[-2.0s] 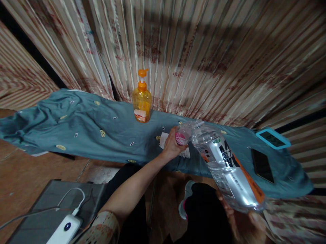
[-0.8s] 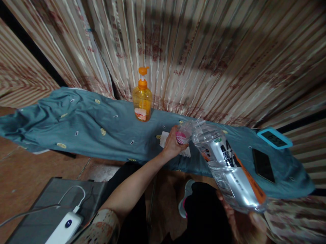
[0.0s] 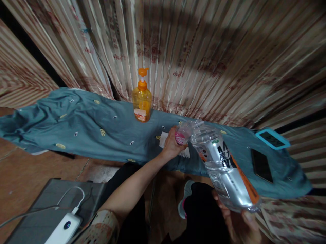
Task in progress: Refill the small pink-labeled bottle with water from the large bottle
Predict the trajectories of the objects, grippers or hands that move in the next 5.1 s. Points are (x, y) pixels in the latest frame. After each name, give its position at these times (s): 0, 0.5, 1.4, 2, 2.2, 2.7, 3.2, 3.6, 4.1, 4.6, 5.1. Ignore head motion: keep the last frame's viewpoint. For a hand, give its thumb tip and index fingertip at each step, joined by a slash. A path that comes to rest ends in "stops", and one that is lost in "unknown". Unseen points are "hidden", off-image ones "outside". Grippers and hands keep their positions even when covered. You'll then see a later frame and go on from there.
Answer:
right hand: (239, 208)/(235, 185) (234, 209)/(229, 189) (230, 211)/(224, 192) (234, 210)/(230, 191) (234, 210)/(230, 190) (232, 212)/(230, 191) (235, 210)/(234, 191) (234, 210)/(235, 190) (234, 210)/(234, 193) stops

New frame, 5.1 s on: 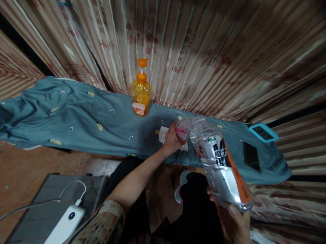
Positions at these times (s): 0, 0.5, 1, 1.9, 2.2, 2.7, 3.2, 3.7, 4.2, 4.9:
large clear water bottle with silver and orange label: (220, 162) (219, 162) (219, 162) (219, 162) (219, 162) (219, 163) (219, 163) (216, 161) stops
right hand: (228, 198)/(230, 183) (228, 198)/(230, 180) (228, 198)/(229, 183) (227, 197)/(232, 178) (226, 197)/(232, 179) (226, 198)/(230, 179) (226, 197)/(230, 180) (223, 198)/(221, 181) (231, 193)/(224, 172) (233, 197)/(223, 172)

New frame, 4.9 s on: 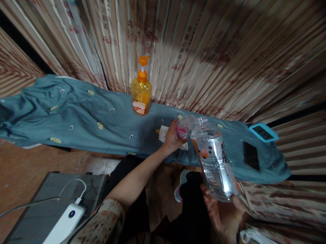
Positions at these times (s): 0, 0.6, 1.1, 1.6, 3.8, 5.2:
large clear water bottle with silver and orange label: (214, 160) (217, 161) (218, 163) (219, 165) (214, 161) (218, 163)
left hand: (189, 141)/(179, 119) (187, 139)/(180, 123) stops
right hand: (233, 195)/(223, 171) (236, 197)/(227, 173) (237, 200)/(230, 175) (239, 204)/(229, 176) (232, 194)/(220, 171) (236, 198)/(228, 175)

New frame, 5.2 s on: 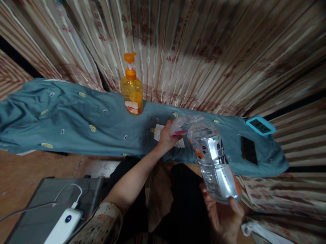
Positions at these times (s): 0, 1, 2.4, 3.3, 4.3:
large clear water bottle with silver and orange label: (212, 160) (215, 162) (218, 162) stops
right hand: (230, 195)/(224, 171) (234, 201)/(224, 178) (235, 202)/(226, 183) (236, 204)/(226, 185) (235, 201)/(225, 184)

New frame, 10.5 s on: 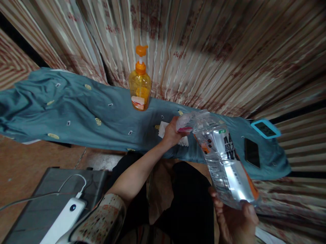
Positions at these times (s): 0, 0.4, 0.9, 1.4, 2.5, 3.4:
large clear water bottle with silver and orange label: (224, 161) (224, 161) (224, 160) (224, 160) (221, 159) (217, 156)
right hand: (243, 200)/(235, 177) (244, 201)/(234, 178) (241, 200)/(232, 179) (243, 199)/(233, 177) (248, 199)/(232, 175) (240, 190)/(225, 171)

